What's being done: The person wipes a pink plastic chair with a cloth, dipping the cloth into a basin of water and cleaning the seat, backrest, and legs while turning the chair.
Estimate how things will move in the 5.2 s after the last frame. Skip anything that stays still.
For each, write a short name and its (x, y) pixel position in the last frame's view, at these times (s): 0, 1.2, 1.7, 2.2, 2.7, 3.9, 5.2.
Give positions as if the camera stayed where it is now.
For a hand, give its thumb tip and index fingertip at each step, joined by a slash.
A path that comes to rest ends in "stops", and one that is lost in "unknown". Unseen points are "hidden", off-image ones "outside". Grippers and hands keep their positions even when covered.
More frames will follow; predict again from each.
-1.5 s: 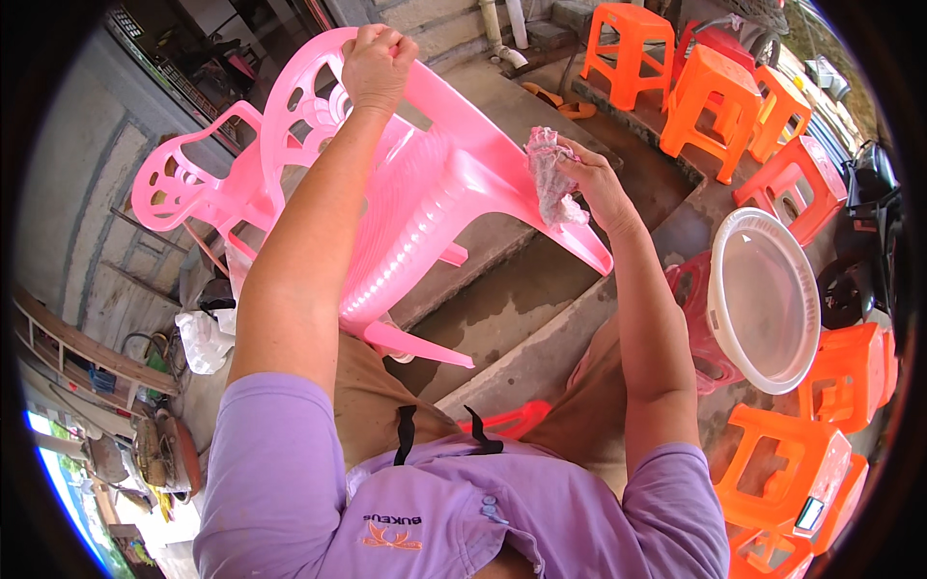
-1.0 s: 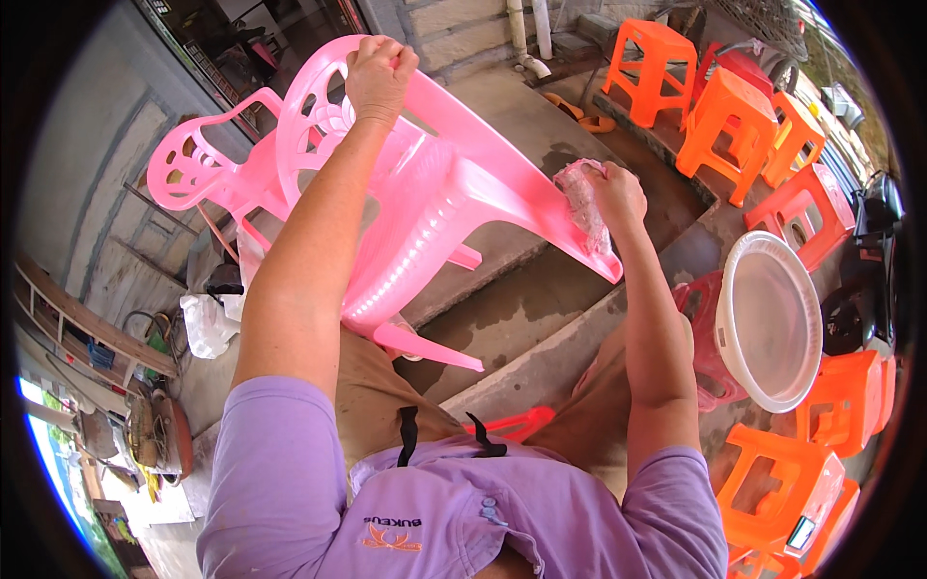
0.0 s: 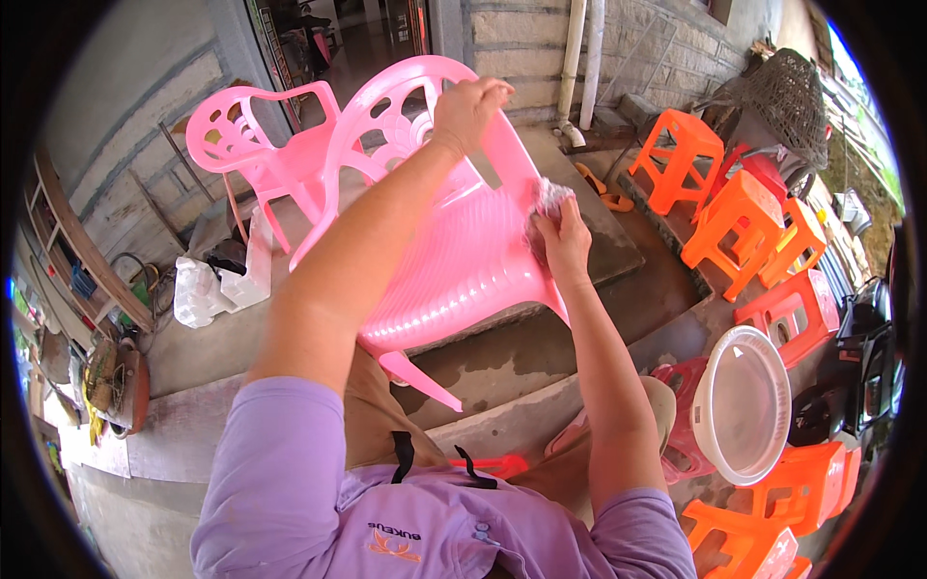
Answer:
pink plastic armchair: (442, 232) (463, 245) (460, 233) (451, 252) (448, 247) (446, 251) (454, 248)
grayish-white cleaning cloth: (546, 207) (526, 167) (581, 283) (558, 258) (591, 324) (560, 283) (540, 243)
left hand: (500, 90)/(505, 90) (538, 115)/(533, 118) (498, 101)/(500, 109) (476, 92)/(483, 94) (465, 92)/(472, 94) (472, 90)/(474, 96) (511, 103)/(516, 102)
right hand: (535, 217)/(553, 211) (515, 177)/(549, 171) (565, 288)/(582, 281) (548, 267)/(564, 265) (586, 328)/(594, 317) (554, 301)/(554, 291) (512, 276)/(524, 255)

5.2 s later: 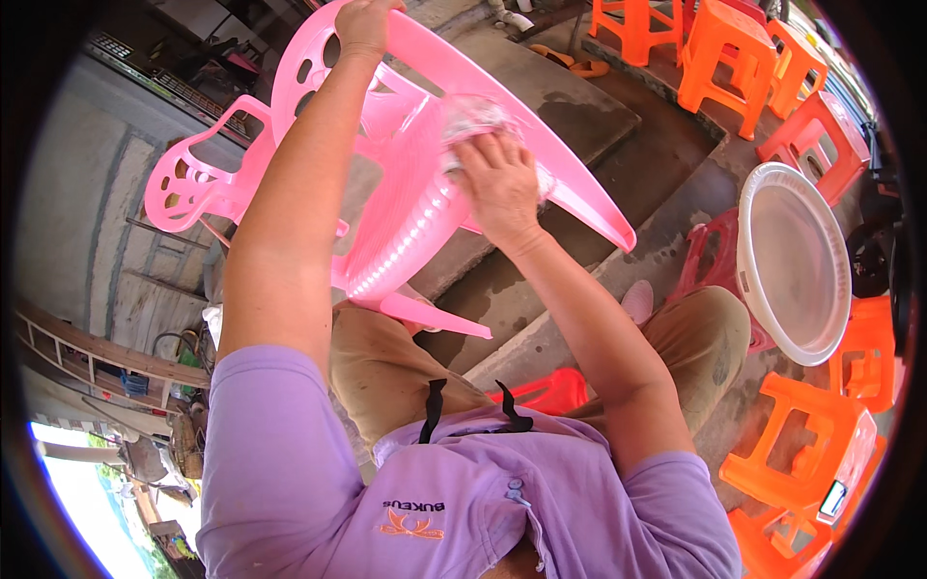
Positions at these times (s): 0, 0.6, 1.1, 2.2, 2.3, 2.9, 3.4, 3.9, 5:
pink plastic armchair: (406, 174) (400, 173) (409, 172) (413, 137) (407, 138) (429, 140) (439, 146) (498, 164) (518, 176)
grayish-white cleaning cloth: (475, 127) (467, 132) (475, 113) (435, 189) (446, 159) (453, 205) (472, 188) (474, 218) (584, 184)
left hand: (390, 11)/(396, 8) outside (305, 218)/(280, 198) (319, 210)/(317, 209) (319, 214)/(316, 211) (327, 216)/(311, 204) (335, 226)/(307, 204) (361, 231)/(332, 191) (434, 167)/(383, 148)
right hand: (460, 175)/(464, 147) (467, 150)/(469, 119) (487, 124)/(483, 101) (439, 207)/(438, 183) (454, 170)/(452, 146) (456, 217)/(455, 197) (464, 208)/(469, 188) (477, 238)/(477, 216) (577, 205)/(586, 181)

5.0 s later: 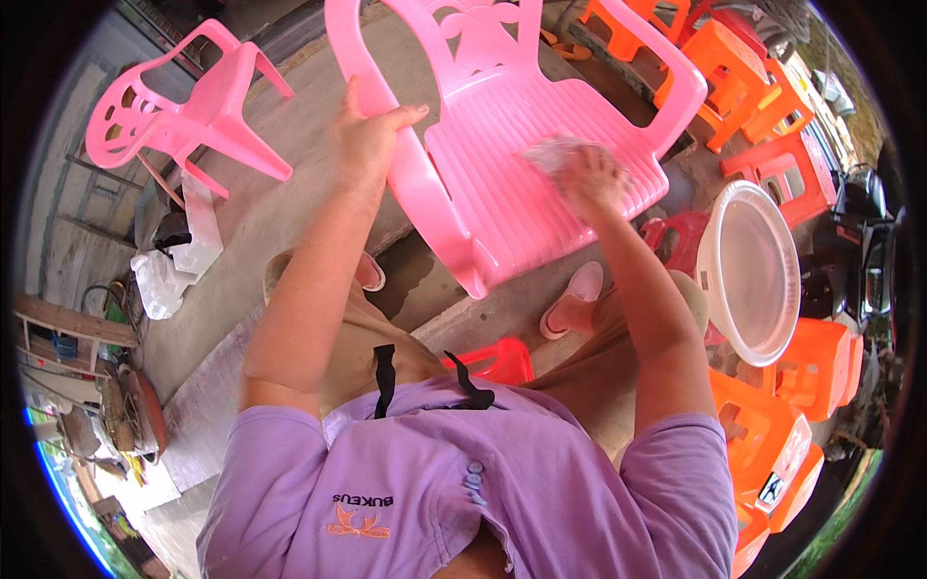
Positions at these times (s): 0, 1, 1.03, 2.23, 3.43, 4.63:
pink plastic armchair: (507, 138) (484, 115) (485, 115) (524, 98) (520, 128) (514, 140)
grayish-white cleaning cloth: (558, 158) (586, 109) (582, 114) (322, 67) (357, 183) (500, 271)
left hand: (420, 112)/(359, 85) (393, 125)/(358, 98) (394, 125)/(358, 97) (442, 205)/(469, 200) (438, 213)/(453, 219) (495, 347)/(501, 332)
right hand: (548, 177)/(560, 155) (567, 122)/(588, 108) (553, 127)/(573, 112) (360, 108)/(347, 70) (437, 218)/(411, 168) (406, 373)/(385, 382)

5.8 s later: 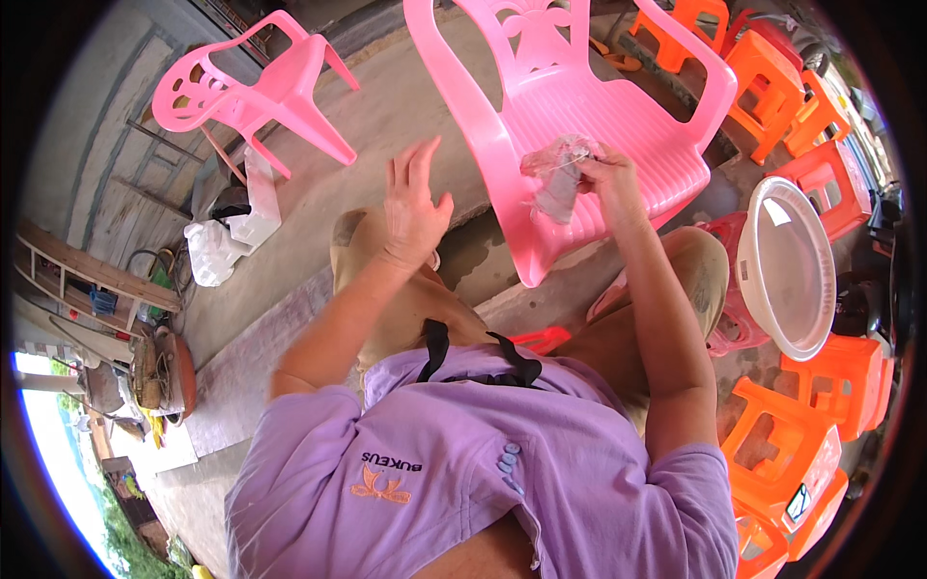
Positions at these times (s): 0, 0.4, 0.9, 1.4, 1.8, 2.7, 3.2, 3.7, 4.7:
pink plastic armchair: (572, 123) (578, 122) (585, 109) (534, 69) (488, 92) (533, 73) (541, 69) (555, 68) (559, 68)
grayish-white cleaning cloth: (559, 174) (514, 204) (541, 175) (536, 99) (633, 134) (616, 58) (651, 51) (675, 118) (668, 108)
left hand: (446, 189)/(444, 144) (493, 139)/(516, 113) (518, 120)/(527, 88) (458, 66)/(444, 32) (415, 73)/(397, 56) (486, 25)/(485, 17) (500, 13)/(502, 5) (519, 2)/outside outside
right hand: (573, 156)/(568, 152) (520, 204)/(519, 183) (546, 177)/(549, 158) (531, 129)/(538, 105) (624, 144)/(628, 138) (618, 77)/(626, 58) (632, 73)/(636, 49) (656, 125)/(667, 116) (651, 119)/(668, 101)

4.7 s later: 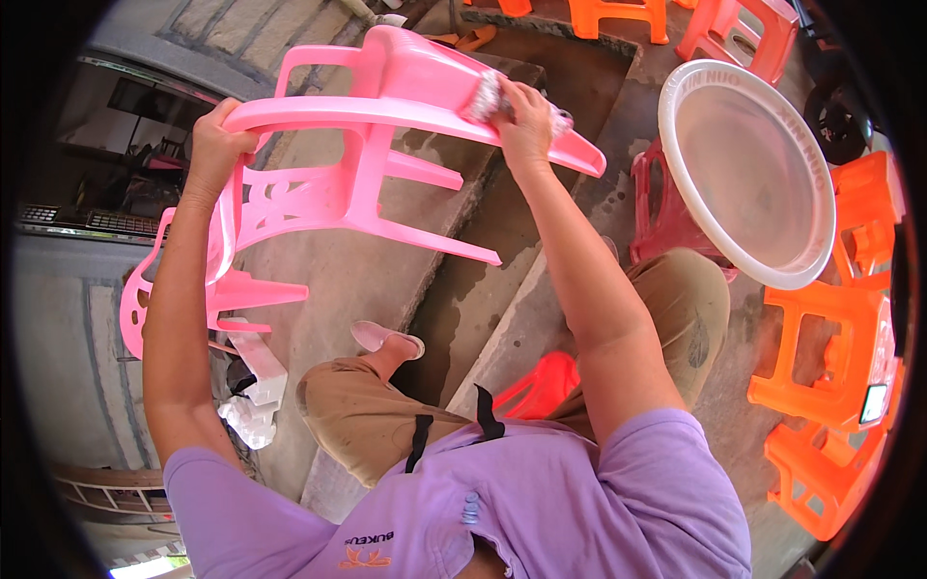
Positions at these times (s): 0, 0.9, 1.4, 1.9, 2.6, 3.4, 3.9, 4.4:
pink plastic armchair: (369, 145) (378, 136) (372, 141) (369, 152) (392, 191) (449, 156) (442, 186) (430, 232)
grayish-white cleaning cloth: (495, 98) (540, 131) (514, 117) (492, 131) (448, 124) (656, 113) (663, 111) (650, 115)
left hand: (252, 136)/(254, 124) (256, 126)/(260, 113) (261, 132)/(263, 119) (276, 135)/(275, 122) (366, 135)/(349, 119) (334, 252)/(339, 215) (384, 310)/(369, 283) (413, 398)/(403, 348)
right hand: (497, 113)/(500, 81) (541, 138)/(545, 136) (509, 128)/(508, 122) (494, 152)/(488, 122) (460, 167)/(457, 120) (608, 135)/(622, 135) (617, 117)/(621, 111) (604, 130)/(606, 120)

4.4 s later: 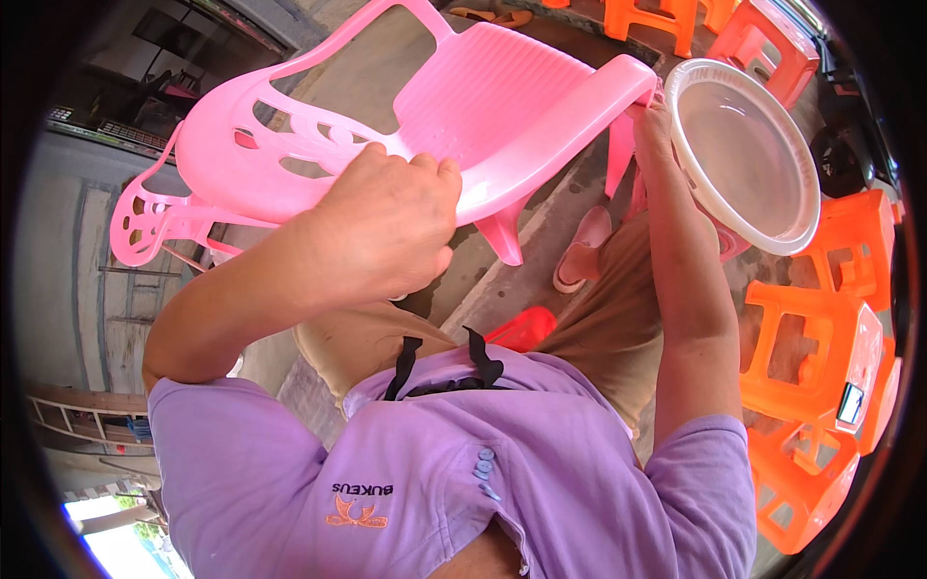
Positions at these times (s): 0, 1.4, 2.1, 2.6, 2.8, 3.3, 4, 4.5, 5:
pink plastic armchair: (456, 130) (397, 143) (395, 134) (397, 143) (407, 138) (436, 132) (416, 128) (399, 141) (413, 112)
grayish-white cleaning cloth: (658, 90) (584, 98) (357, 206) (605, 96) (631, 85) (646, 101) (625, 75) (509, 70) (524, 11)
left hand: (420, 247)/(423, 194) (279, 207)/(273, 188) (278, 210)/(279, 183) (275, 211)/(275, 181) (274, 208)/(269, 190) (278, 208)/(262, 201) (254, 191)/(218, 182) (237, 151)/(209, 164) (264, 87)/(224, 105)
right hand: (616, 95)/(619, 89) (567, 132)/(570, 109) (387, 251)/(372, 206) (600, 146)/(595, 116) (626, 120)/(629, 89) (639, 112)/(644, 109) (624, 81)/(625, 77) (521, 62)/(513, 51) (526, 29)/(526, 7)

